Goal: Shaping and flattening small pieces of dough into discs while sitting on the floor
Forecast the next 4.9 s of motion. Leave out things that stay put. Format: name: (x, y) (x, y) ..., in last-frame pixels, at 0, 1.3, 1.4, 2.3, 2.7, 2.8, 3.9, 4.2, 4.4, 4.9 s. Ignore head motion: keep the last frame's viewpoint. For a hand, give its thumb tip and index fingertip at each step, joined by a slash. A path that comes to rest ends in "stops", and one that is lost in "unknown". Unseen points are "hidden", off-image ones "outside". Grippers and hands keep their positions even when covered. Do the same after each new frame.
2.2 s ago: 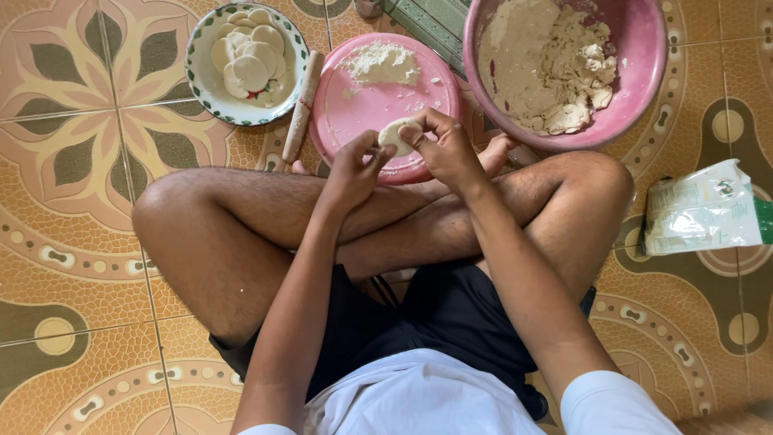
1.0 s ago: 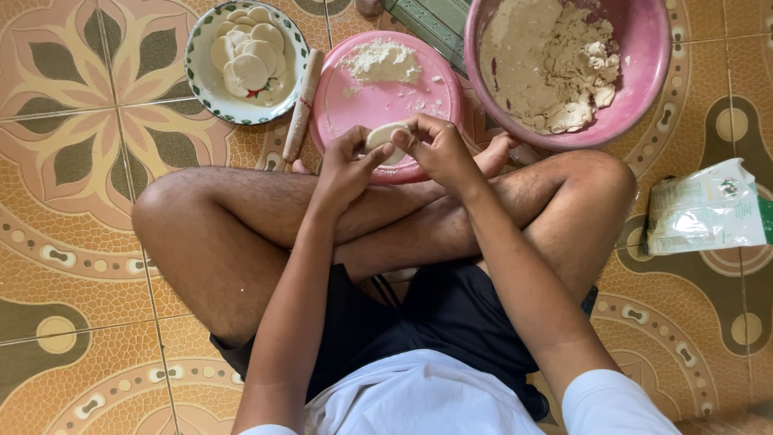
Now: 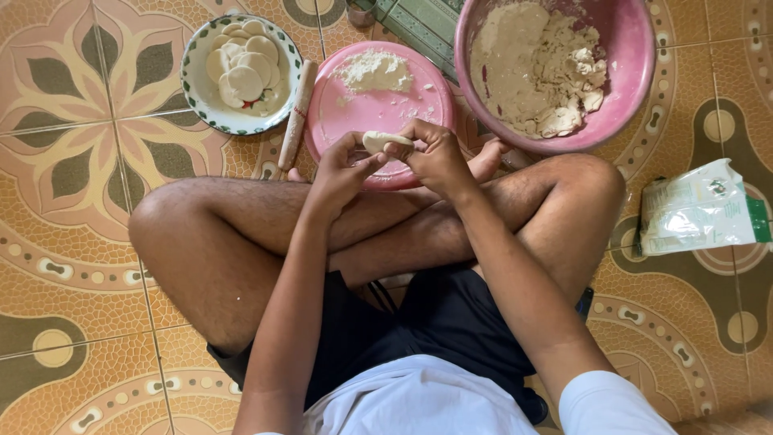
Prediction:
left hand: (387, 157)/(377, 144) (382, 148)/(382, 151) (389, 149)/(384, 144) (359, 143)/(372, 136) (380, 146)/(372, 134) (381, 147)/(372, 133) (371, 137)/(361, 119) (383, 144)/(377, 136) (388, 151)/(379, 143) (385, 149)/(379, 147)
right hand: (380, 147)/(390, 144) (384, 145)/(391, 147) (390, 138)/(396, 140) (393, 146)/(399, 130) (389, 151)/(390, 137) (388, 152)/(390, 148) (395, 134)/(393, 132) (381, 145)/(382, 141) (378, 143)/(382, 142) (378, 142)/(387, 120)

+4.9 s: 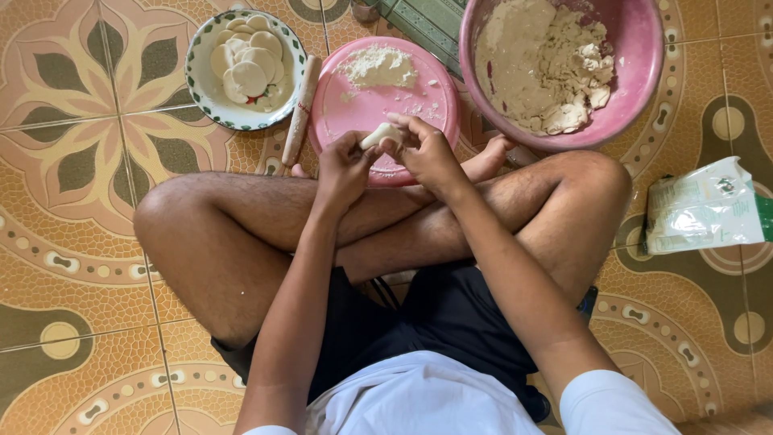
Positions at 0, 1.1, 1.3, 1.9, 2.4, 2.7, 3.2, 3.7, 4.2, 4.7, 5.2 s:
right hand: (379, 138)/(388, 116) (381, 144)/(388, 134) (389, 138)/(394, 138) (389, 131)/(391, 131) (386, 137)/(390, 137) (384, 139)/(388, 141) (408, 111)/(394, 126) (380, 146)/(393, 115) (387, 140)/(391, 134) (388, 144)/(389, 146) (383, 145)/(388, 151)

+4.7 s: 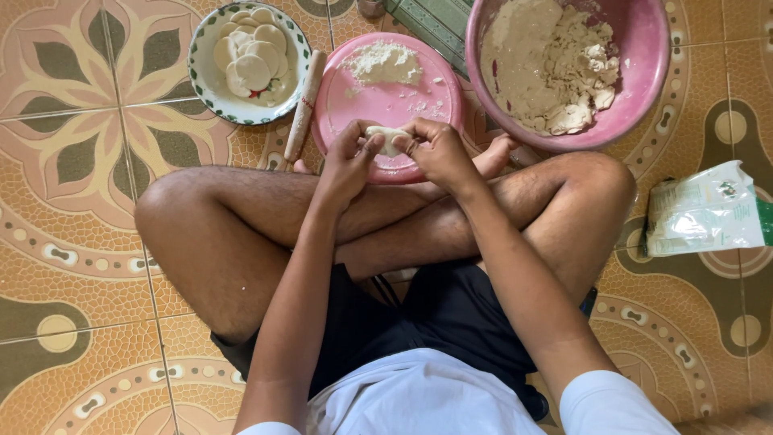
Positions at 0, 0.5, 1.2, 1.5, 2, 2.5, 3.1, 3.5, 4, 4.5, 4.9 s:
left hand: (382, 139)/(385, 130) (387, 141)/(377, 134) (394, 152)/(389, 151) (394, 150)/(388, 144) (386, 146)/(383, 140) (365, 121)/(378, 129) (385, 140)/(382, 126) (387, 146)/(379, 142) (386, 141)/(379, 148) (378, 139)/(378, 135) (387, 141)/(383, 134)
right hand: (392, 143)/(393, 145) (387, 144)/(392, 149) (387, 138)/(393, 131) (391, 130)/(397, 135) (400, 132)/(402, 116) (396, 141)/(397, 115) (398, 140)/(408, 143) (392, 146)/(396, 140) (393, 141)/(394, 139) (388, 144)/(393, 141) (385, 138)/(386, 138)

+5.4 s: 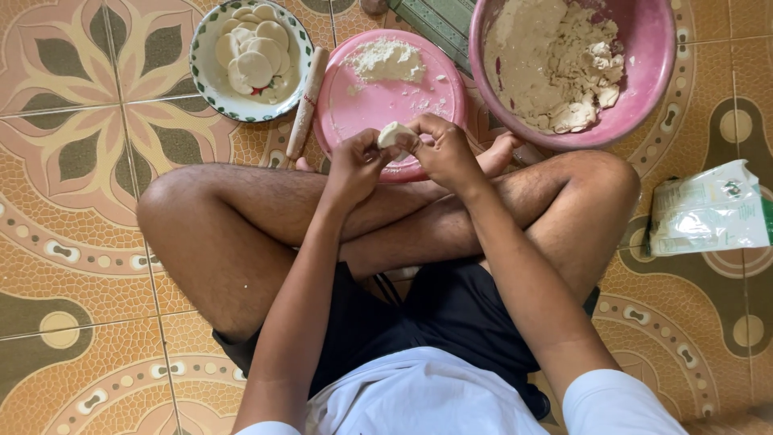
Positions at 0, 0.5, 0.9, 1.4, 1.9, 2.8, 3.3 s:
left hand: (403, 152)/(394, 148) (399, 151)/(388, 154) (392, 142)/(387, 136) (392, 137)/(390, 135) (389, 138)/(387, 137) (383, 136)/(383, 131) (383, 133)/(384, 130)
right hand: (396, 135)/(398, 137) (397, 126)/(400, 122) (387, 136)/(392, 124) (386, 139)/(389, 120) (388, 141)/(392, 128) (411, 125)/(406, 128) (388, 142)/(398, 100)

